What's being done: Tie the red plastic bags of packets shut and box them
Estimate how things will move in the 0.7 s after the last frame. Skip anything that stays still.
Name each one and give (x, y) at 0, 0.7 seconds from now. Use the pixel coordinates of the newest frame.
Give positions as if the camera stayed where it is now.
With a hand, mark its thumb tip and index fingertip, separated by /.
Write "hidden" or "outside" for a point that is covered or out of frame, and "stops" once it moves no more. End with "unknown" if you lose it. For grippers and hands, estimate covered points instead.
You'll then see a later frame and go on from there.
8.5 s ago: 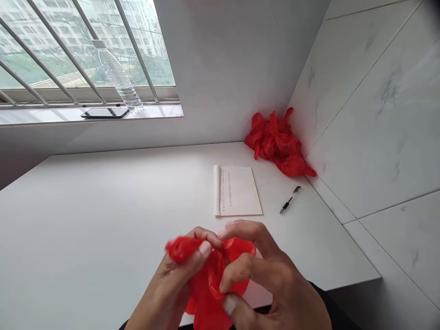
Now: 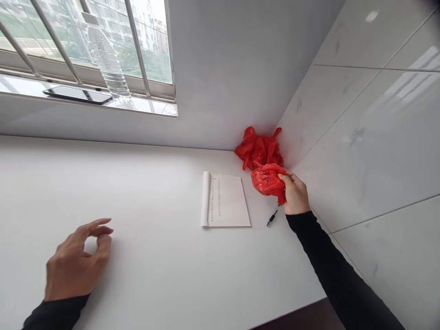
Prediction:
red plastic bag of packets: (269, 181) (204, 265)
left hand: (107, 231)/(107, 221) (192, 283)/(197, 272)
right hand: (278, 173)/(277, 169) (227, 269)/(214, 257)

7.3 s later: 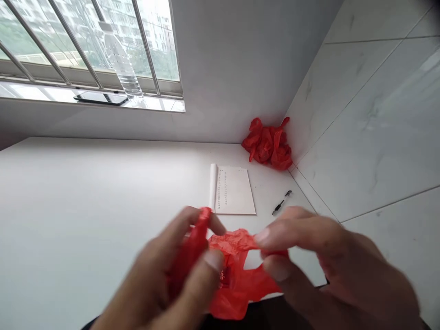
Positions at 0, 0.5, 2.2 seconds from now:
red plastic bag of packets: (230, 273) (213, 280) (204, 254)
right hand: (266, 264)/(264, 260) (231, 237)/(218, 222) (247, 213)/(244, 221)

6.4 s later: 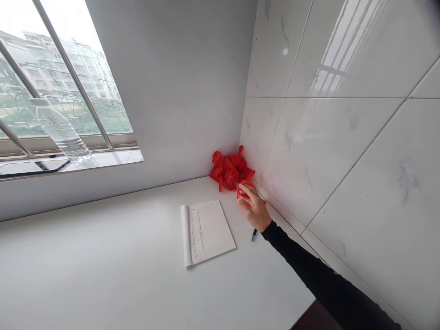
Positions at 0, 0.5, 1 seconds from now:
red plastic bag of packets: (245, 190) (219, 293) (212, 305)
right hand: (239, 199)/(237, 186) outside (234, 290)/(223, 264)

